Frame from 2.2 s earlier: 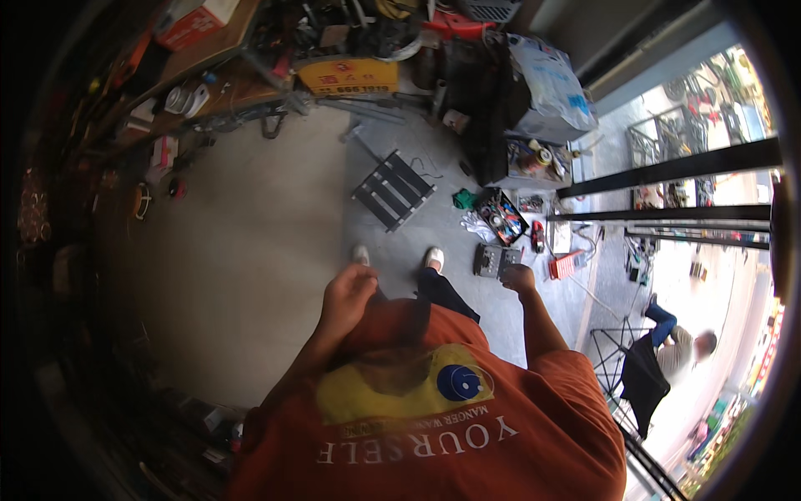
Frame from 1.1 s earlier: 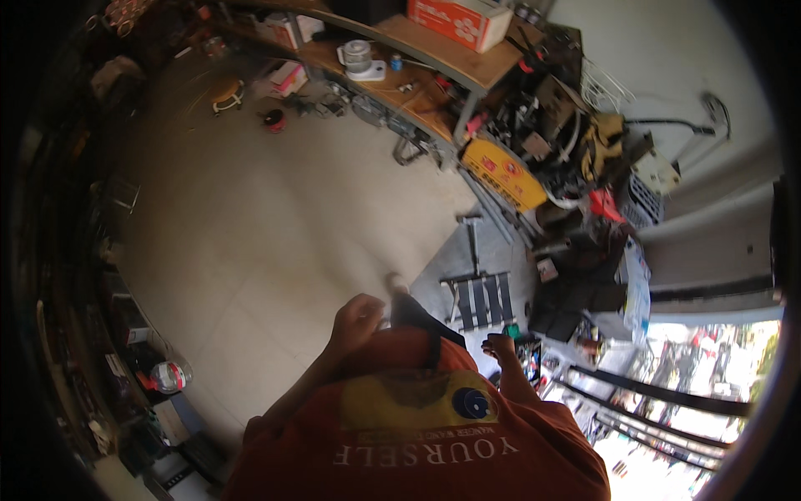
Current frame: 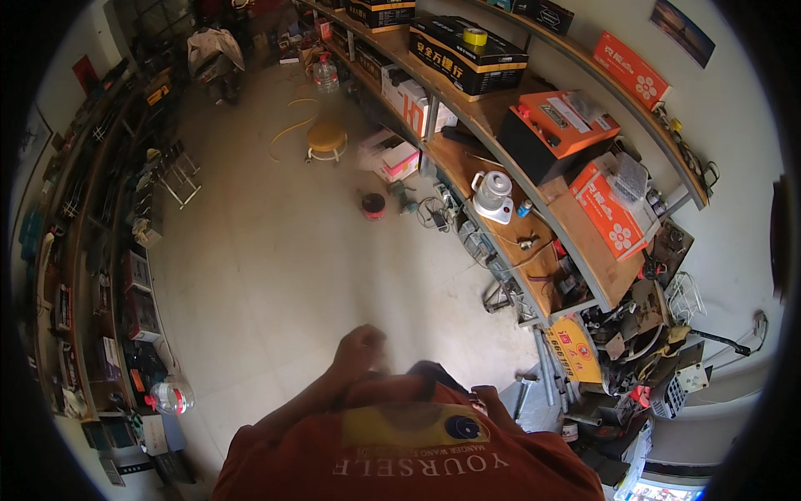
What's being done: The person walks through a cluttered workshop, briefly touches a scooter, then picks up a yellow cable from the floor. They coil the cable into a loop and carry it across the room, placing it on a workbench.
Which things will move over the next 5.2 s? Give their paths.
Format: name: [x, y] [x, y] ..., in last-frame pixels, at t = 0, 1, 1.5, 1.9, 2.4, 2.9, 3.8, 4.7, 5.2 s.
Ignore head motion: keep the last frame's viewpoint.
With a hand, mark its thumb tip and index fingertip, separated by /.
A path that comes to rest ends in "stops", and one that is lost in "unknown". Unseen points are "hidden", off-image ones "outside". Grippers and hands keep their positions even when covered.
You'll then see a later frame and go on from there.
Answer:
left hand: [380, 343]/[382, 340] [256, 203]/[258, 203] [214, 144]/[216, 144] [204, 129]/[205, 129] [188, 123]/[190, 124] [190, 90]/[191, 91] [158, 89]/[159, 89] [165, 72]/[165, 73] [184, 49]/[184, 46]
right hand: [470, 390]/[470, 392] [344, 165]/[344, 169] [343, 186]/[343, 188] [304, 141]/[304, 141] [260, 116]/[262, 115] [270, 110]/[270, 114] [221, 96]/[219, 97] [206, 80]/[208, 81] [204, 77]/[212, 76]

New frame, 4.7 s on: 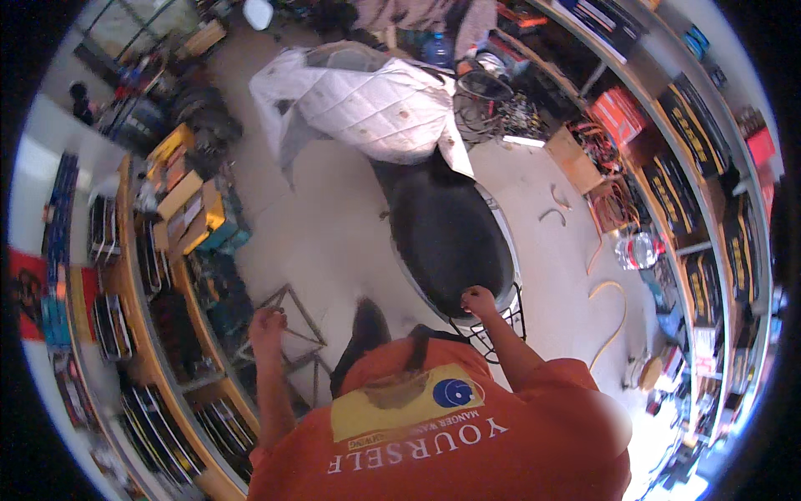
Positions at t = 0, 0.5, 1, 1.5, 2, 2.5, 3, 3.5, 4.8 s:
scooter with quilted cover: [417, 188] [417, 188] [418, 180] [414, 182] [414, 176] [398, 168] [404, 178] [407, 185] [419, 185]
left hand: [275, 311]/[275, 306] [251, 122]/[242, 105] [277, 93]/[270, 71] [274, 106]/[260, 96] [288, 154]/[273, 151] [271, 134]/[259, 124] [279, 98]/[271, 89] [281, 94]/[276, 84] [280, 87]/[271, 73]
right hand: [463, 296]/[465, 294] [449, 285]/[487, 288] [444, 286]/[483, 291] [444, 299]/[482, 300] [457, 290]/[495, 286] [450, 293]/[490, 290] [447, 306]/[487, 304] [451, 306]/[489, 302] [454, 296]/[482, 294]

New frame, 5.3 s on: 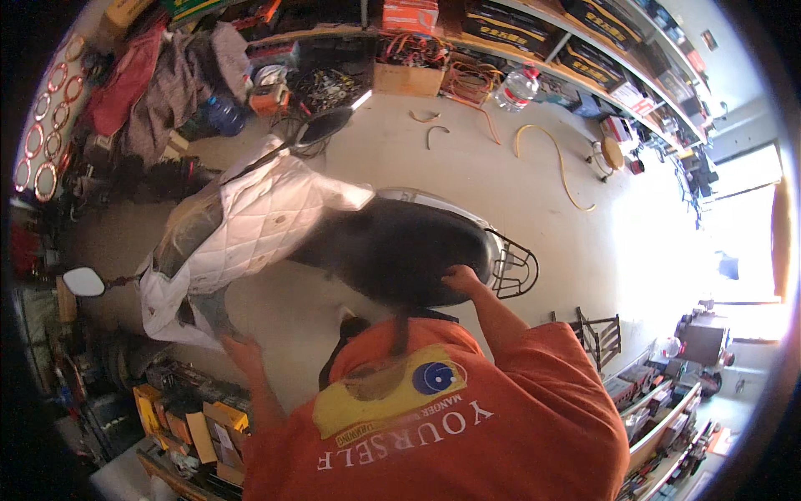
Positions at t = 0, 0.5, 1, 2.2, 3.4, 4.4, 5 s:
left hand: [247, 335]/[223, 334] [321, 364]/[304, 359] [337, 368]/[325, 364] [491, 306]/[483, 299] [505, 246]/[486, 250] [492, 163]/[471, 169] [471, 143]/[450, 149]
right hand: [442, 280]/[448, 273] [451, 281]/[454, 276] [444, 287]/[446, 285] [557, 324]/[554, 321] [570, 186]/[567, 187] [490, 99]/[490, 101] [450, 123]/[447, 124]

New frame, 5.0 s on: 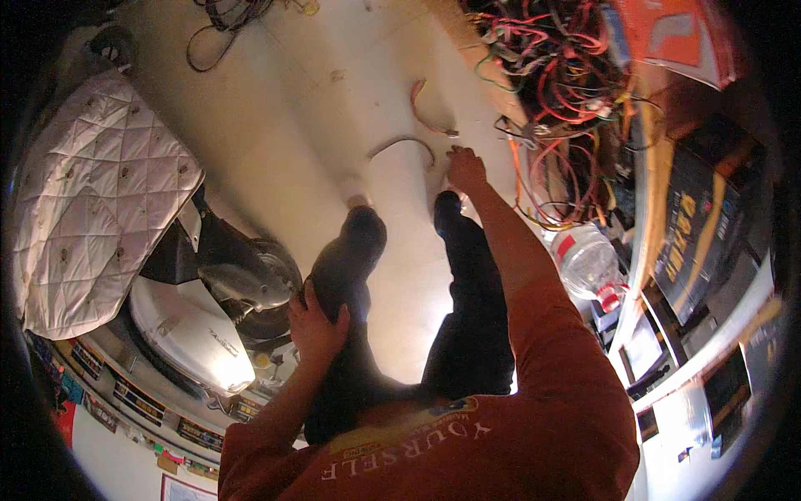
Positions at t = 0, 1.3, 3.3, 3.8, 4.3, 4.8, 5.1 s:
short black wire: [404, 139] [381, 110] [514, 439] hidden hidden hidden hidden
short red and yellow wire: [422, 115] [383, 154] hidden hidden hidden hidden hidden
left hand: [342, 311]/[304, 283] [351, 313]/[321, 291] outside outside/[431, 491] [626, 448]/[625, 438] [558, 476]/[555, 467] [521, 477]/[521, 465]
right hand: [453, 167]/[452, 158] [420, 163]/[410, 169] outside/[532, 486] [633, 295]/[658, 266] [565, 356]/[567, 341] [491, 389]/[496, 375] [466, 416]/[476, 400]

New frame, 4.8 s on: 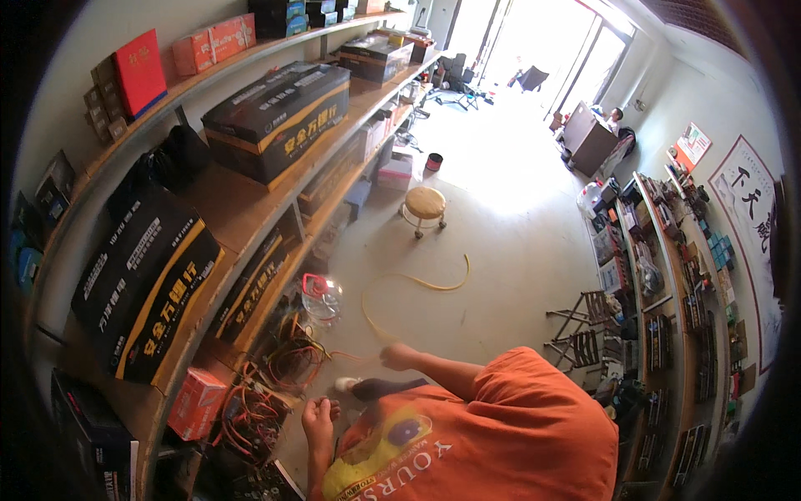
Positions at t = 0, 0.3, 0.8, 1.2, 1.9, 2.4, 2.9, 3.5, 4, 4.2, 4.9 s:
left hand: [325, 400]/[327, 399] [346, 401]/[346, 400] [436, 337]/[435, 337] [473, 311]/[470, 314] [491, 242]/[488, 245] [512, 223]/[510, 225] [523, 215]/[521, 218] [512, 220]/[510, 223] stops
right hand: [383, 364]/[381, 359] [398, 376]/[392, 370] [467, 337]/[464, 337] [507, 310]/[502, 313] [513, 249]/[505, 258] [530, 229]/[526, 237] [540, 232]/[537, 238] [542, 262]/[540, 268] [538, 252]/[538, 258] [543, 261]/[543, 268] [536, 251]/[534, 257]

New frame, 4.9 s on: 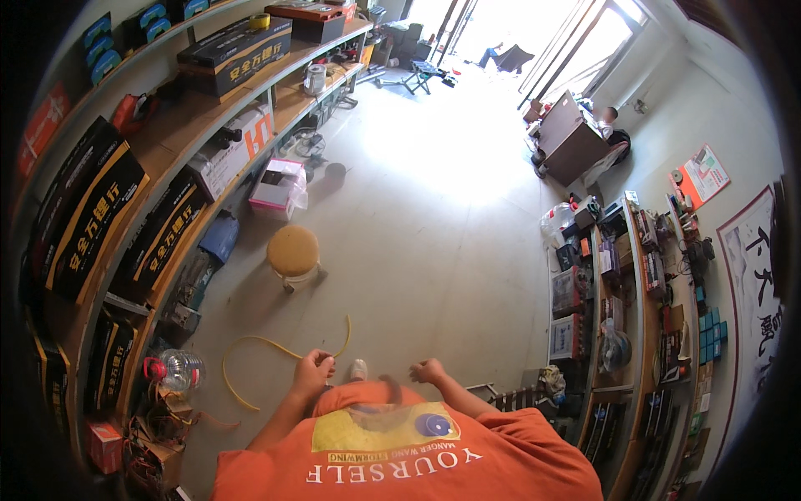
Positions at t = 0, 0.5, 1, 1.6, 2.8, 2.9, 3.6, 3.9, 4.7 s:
long yellow cable: [265, 339] [265, 339] [265, 339] [265, 339] [265, 339] [265, 339] [260, 349] [264, 354] [300, 350]
left hand: [329, 357]/[331, 358] [256, 359]/[258, 359] [241, 375]/[244, 376] [283, 392]/[285, 394] [307, 408]/[281, 407] [306, 407]/[279, 405] [321, 412]/[303, 416] [299, 372]/[311, 370] [249, 338]/[255, 336]
right hand: [412, 362]/[411, 366] [415, 370]/[413, 372] [388, 358]/[387, 360] [364, 350]/[364, 350] [345, 335]/[348, 337] [345, 333]/[348, 336] [314, 336]/[315, 335] [303, 341]/[301, 336] [359, 302]/[351, 284]

